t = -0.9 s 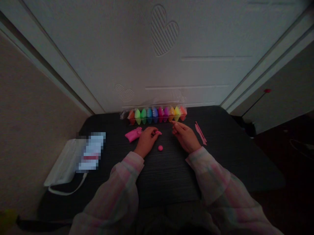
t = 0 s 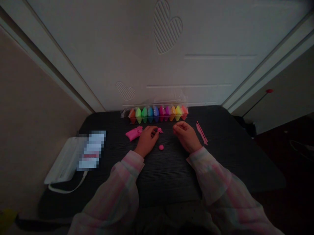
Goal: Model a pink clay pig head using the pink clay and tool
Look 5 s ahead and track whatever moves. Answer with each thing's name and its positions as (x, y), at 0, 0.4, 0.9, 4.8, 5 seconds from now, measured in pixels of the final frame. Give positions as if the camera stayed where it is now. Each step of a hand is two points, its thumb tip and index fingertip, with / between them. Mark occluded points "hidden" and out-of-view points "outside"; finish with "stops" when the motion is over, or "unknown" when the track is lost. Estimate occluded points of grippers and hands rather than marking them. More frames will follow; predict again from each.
small pink clay piece: (175, 126) (175, 127) (173, 125) hidden (175, 179)
right hand: (174, 126)/(176, 126) (177, 123)/(173, 127) (174, 125)/(173, 124) (194, 170)/(207, 149) unknown

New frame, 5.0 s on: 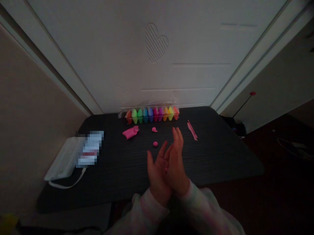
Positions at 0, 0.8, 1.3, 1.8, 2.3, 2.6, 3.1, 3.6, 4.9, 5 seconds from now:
small pink clay piece: (166, 169) (168, 141) (168, 141) (169, 142) (169, 141) (169, 141) (169, 142) (167, 145) (166, 146) (168, 142)
left hand: (151, 152)/(166, 142) (154, 137)/(154, 132) (156, 146)/(156, 143) stops

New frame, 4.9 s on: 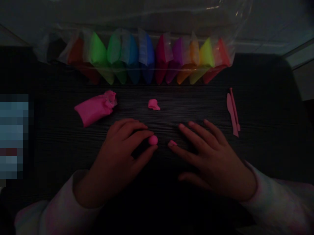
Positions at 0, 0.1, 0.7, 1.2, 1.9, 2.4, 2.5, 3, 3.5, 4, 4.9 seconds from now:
small pink clay piece: (173, 143) (178, 136) (176, 135) (177, 135) (170, 142) (169, 140) (170, 137) (170, 141) (168, 138) (169, 139) (172, 116)
left hand: (151, 146)/(153, 135) (151, 146)/(153, 135) (152, 146)/(152, 136) (152, 146)/(153, 136) (154, 148)/(153, 137) (154, 148)/(154, 136) (155, 148)/(154, 136) (153, 148)/(153, 137) (152, 142)/(153, 132) (148, 124)/(149, 125) (155, 129)/(150, 127)
right hand: (182, 169)/(172, 141) (181, 169)/(173, 139) (180, 168)/(173, 137) (179, 168)/(172, 137) (178, 168)/(169, 139) (177, 167)/(168, 138) (177, 166)/(168, 138) (176, 165)/(167, 138) (175, 163)/(167, 137) (183, 151)/(179, 125) (169, 121)/(166, 118)

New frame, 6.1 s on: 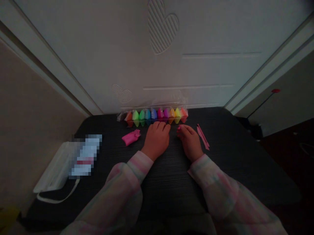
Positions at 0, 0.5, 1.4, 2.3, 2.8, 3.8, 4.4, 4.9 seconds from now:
small pink clay piece: (179, 129) (182, 126) (183, 128) (183, 126) (181, 127) (163, 142) stops
left hand: (168, 132)/(169, 128) (169, 137)/(170, 130) (173, 132)/(172, 128) (173, 133)/(171, 129) (164, 145)/(159, 145) (163, 154)/(159, 146) stops
right hand: (180, 127)/(179, 127) (184, 125)/(182, 126) (185, 125)/(184, 126) (184, 125)/(183, 126) (182, 126)/(181, 126) (165, 142)/(164, 141) (164, 145)/(163, 142) (164, 145)/(163, 142)

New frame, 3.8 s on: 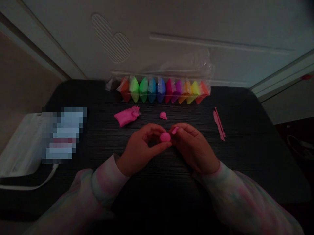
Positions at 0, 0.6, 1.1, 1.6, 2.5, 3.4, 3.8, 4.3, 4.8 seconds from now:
pink clay ball: (165, 137) (167, 140) (166, 139) (166, 139) (162, 139) (163, 140) (164, 140) (169, 127) (172, 128)
irregular pink clay lump: (163, 116) (163, 116) (163, 116) (163, 116) (163, 116) (162, 129) hidden hidden hidden
small pink clay piece: (175, 131) (173, 133) (173, 133) (172, 133) (179, 125) (177, 127) stops
left hand: (171, 145)/(167, 134) (172, 148)/(168, 137) (172, 148)/(167, 137) (172, 147)/(166, 135) (169, 146)/(164, 134) (165, 132)/(168, 124) (165, 145)/(169, 135) (171, 125)/(166, 112) (175, 130)/(171, 117)
right hand: (177, 130)/(175, 128) (175, 134)/(174, 129) (175, 134)/(173, 129) (175, 134)/(172, 128) (179, 125)/(180, 125) (181, 121)/(180, 119) (184, 119)/(182, 117) (168, 135)/(166, 121) (172, 132)/(170, 129)

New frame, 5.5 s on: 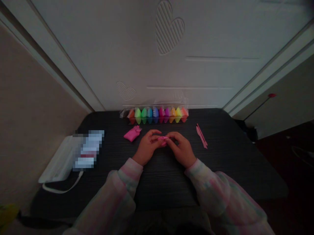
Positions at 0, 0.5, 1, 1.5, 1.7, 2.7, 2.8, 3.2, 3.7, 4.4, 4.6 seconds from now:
pink clay ball: (163, 140) (171, 134) (167, 140) (163, 138) (165, 141) (166, 137) (166, 137) (165, 139) (164, 137) (168, 140) (167, 138)
left hand: (165, 141)/(161, 134) (163, 138)/(160, 135) (165, 141)/(161, 132) (164, 140)/(161, 135) (166, 142)/(162, 139) (165, 141)/(162, 135) (164, 141)/(162, 133) (166, 143)/(166, 137) (160, 136)/(157, 134) (165, 140)/(162, 139) (163, 139)/(159, 138)
right hand: (166, 139)/(165, 139) (183, 128)/(184, 127) (168, 139)/(166, 134) (168, 137)/(167, 134) (168, 137)/(169, 131) (165, 140)/(164, 133) (165, 141)/(164, 134) (165, 142)/(169, 135) (171, 138)/(174, 132) (167, 141)/(168, 139) (170, 138)/(166, 137)

